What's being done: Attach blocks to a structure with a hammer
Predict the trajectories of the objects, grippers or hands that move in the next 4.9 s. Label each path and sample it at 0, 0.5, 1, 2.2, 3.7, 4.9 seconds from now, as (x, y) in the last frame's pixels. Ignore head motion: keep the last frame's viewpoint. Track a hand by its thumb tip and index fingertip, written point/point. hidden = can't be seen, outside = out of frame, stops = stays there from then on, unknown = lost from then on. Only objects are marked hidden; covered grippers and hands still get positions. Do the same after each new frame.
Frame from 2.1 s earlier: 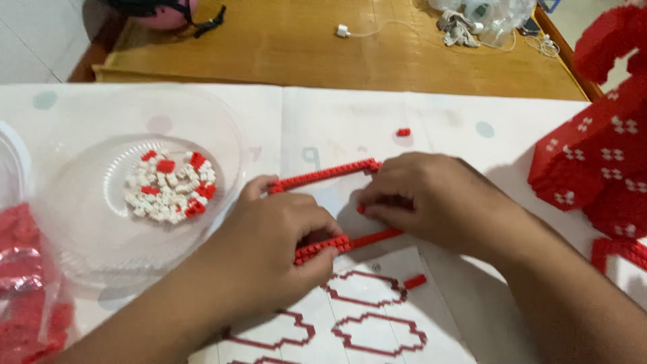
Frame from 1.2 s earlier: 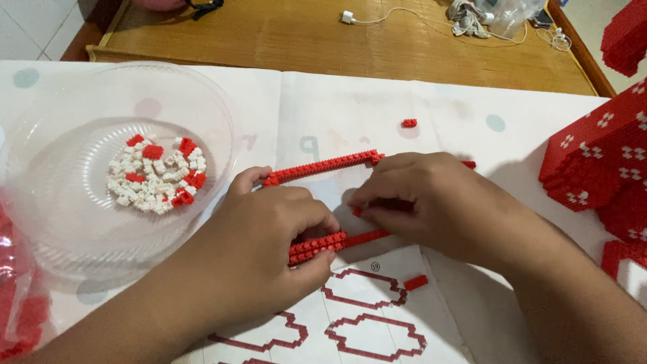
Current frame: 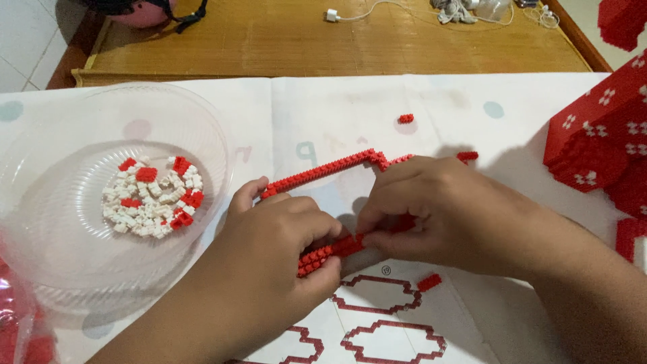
red building block: (429, 282) (429, 282) (429, 282) (429, 282) (429, 282) (427, 265)
left hand: (336, 262)/(334, 264) (337, 259)/(327, 263) (337, 260)/(331, 261) (333, 238)/(324, 261) (334, 243)/(339, 261) (341, 245)/(347, 241)
right hand: (363, 242)/(362, 241) (364, 238)/(359, 238) (364, 239)/(361, 241) (366, 233)/(358, 238) (362, 236)/(355, 245) (436, 269)/(436, 276)

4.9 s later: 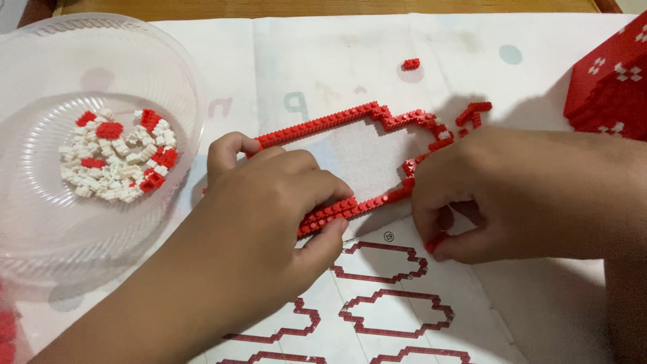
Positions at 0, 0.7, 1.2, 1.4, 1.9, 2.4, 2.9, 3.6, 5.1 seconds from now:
red building block: (436, 243) (369, 173) (372, 177) (371, 193) (359, 206) (357, 209) (357, 209) (359, 205) (364, 204)
left hand: (339, 222)/(346, 218) (344, 230)/(350, 209) (346, 225)/(345, 226) (340, 224)/(345, 228) (344, 226)/(339, 230) (343, 227)/(344, 225) (344, 224)/(340, 225) (345, 219)/(340, 222) (348, 222)/(351, 222)
right hand: (444, 246)/(444, 254) (385, 178)/(370, 177) (383, 178)/(371, 180) (386, 194)/(369, 194) (375, 211)/(374, 210) (373, 215)/(384, 218) (378, 211)/(377, 211) (376, 203)/(369, 208) (385, 208)/(364, 204)

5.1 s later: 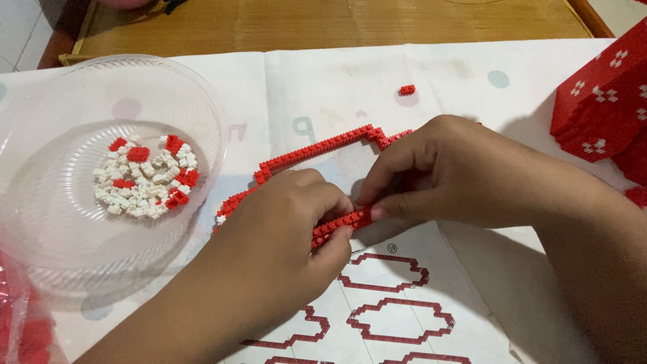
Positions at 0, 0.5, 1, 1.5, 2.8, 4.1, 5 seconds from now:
red block frame structure: (330, 184) (329, 186) (332, 186) (333, 186) (339, 195) (335, 190) (321, 197)
left hand: (346, 230)/(350, 231) (346, 232)/(341, 233) (349, 237)/(358, 224) (347, 241)/(379, 192) (320, 216)/(348, 201) (342, 238)/(370, 219) (337, 264)/(349, 232)
right hand: (380, 218)/(361, 214) (368, 218)/(357, 225) (379, 235)/(361, 222) (406, 211)/(386, 190) (384, 224)/(368, 226) (390, 214)/(381, 229) (415, 274)/(437, 267)

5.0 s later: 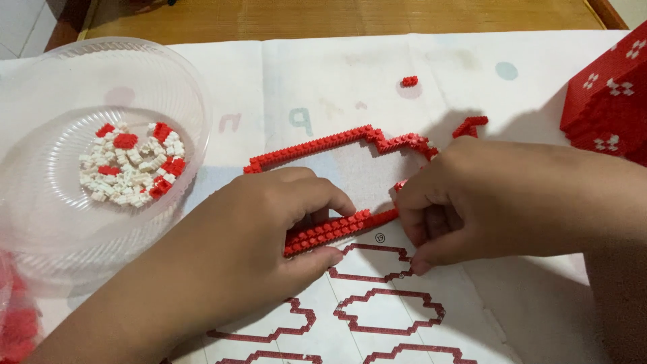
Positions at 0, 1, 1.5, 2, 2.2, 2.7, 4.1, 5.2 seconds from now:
red block frame structure: (321, 185) (325, 188) (318, 191) (315, 193) (316, 198) (311, 195) stops
red building block: (462, 128) (462, 128) (460, 124) (356, 182) (356, 191) (366, 212) (365, 219) (360, 220)
left hand: (336, 255)/(349, 222) (343, 239)/(358, 223) (335, 239)/(347, 232) (344, 239)/(347, 236) (344, 239)/(344, 245) (337, 230)/(340, 248) (340, 230)/(352, 240) (339, 229)/(352, 237)
right hand: (417, 267)/(440, 260) (484, 102)/(477, 97) (474, 129)/(465, 134) (371, 190)/(362, 184) (374, 193)/(356, 191) (388, 212)/(367, 213) (393, 214)/(399, 222) (376, 214)/(376, 230)

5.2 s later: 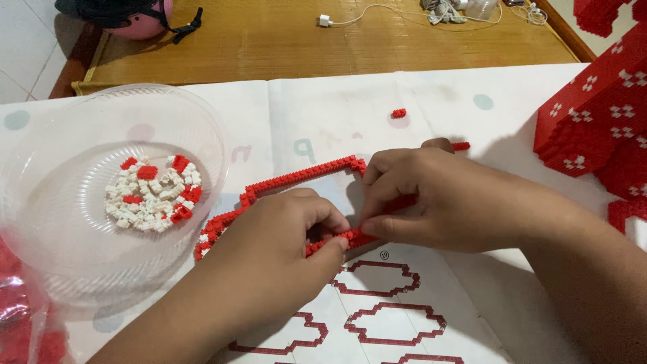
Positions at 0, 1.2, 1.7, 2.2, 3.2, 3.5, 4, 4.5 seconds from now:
red building block: (355, 235) (359, 234) (355, 236) (367, 231) hidden hidden hidden hidden
left hand: (337, 242)/(349, 250) (341, 241)/(348, 253) (341, 239)/(347, 251) (346, 243)/(350, 251) (339, 251)/(356, 224) (338, 253)/(357, 224) (328, 256)/(350, 224) (325, 255)/(352, 219)
right hand: (369, 229)/(370, 244) (368, 230)/(367, 239) (367, 230)/(368, 241) (388, 253)/(366, 242) (386, 239)/(376, 229) (390, 236)/(377, 226) (469, 132)/(468, 134) (451, 129)/(448, 114)

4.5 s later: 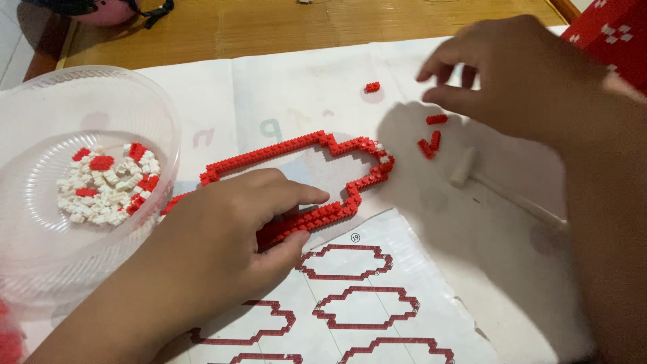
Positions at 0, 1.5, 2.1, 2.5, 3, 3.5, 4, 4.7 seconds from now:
short red building block: (372, 87) (383, 128) (344, 190) (335, 203) (332, 202) (325, 204) stops
left hand: (295, 240)/(323, 202) (313, 220)/(328, 214) (313, 212)/(327, 222) (308, 213)/(320, 221) (311, 210)/(330, 217) (311, 210)/(335, 212) (307, 210)/(327, 210) (317, 207)/(315, 225)
right hand: (427, 102)/(424, 85) (403, 134)/(396, 131) (366, 191)/(355, 185) (361, 201)/(347, 203) (359, 199)/(342, 199) (350, 203)/(343, 203) (350, 205)/(352, 209) (346, 208)/(346, 205)

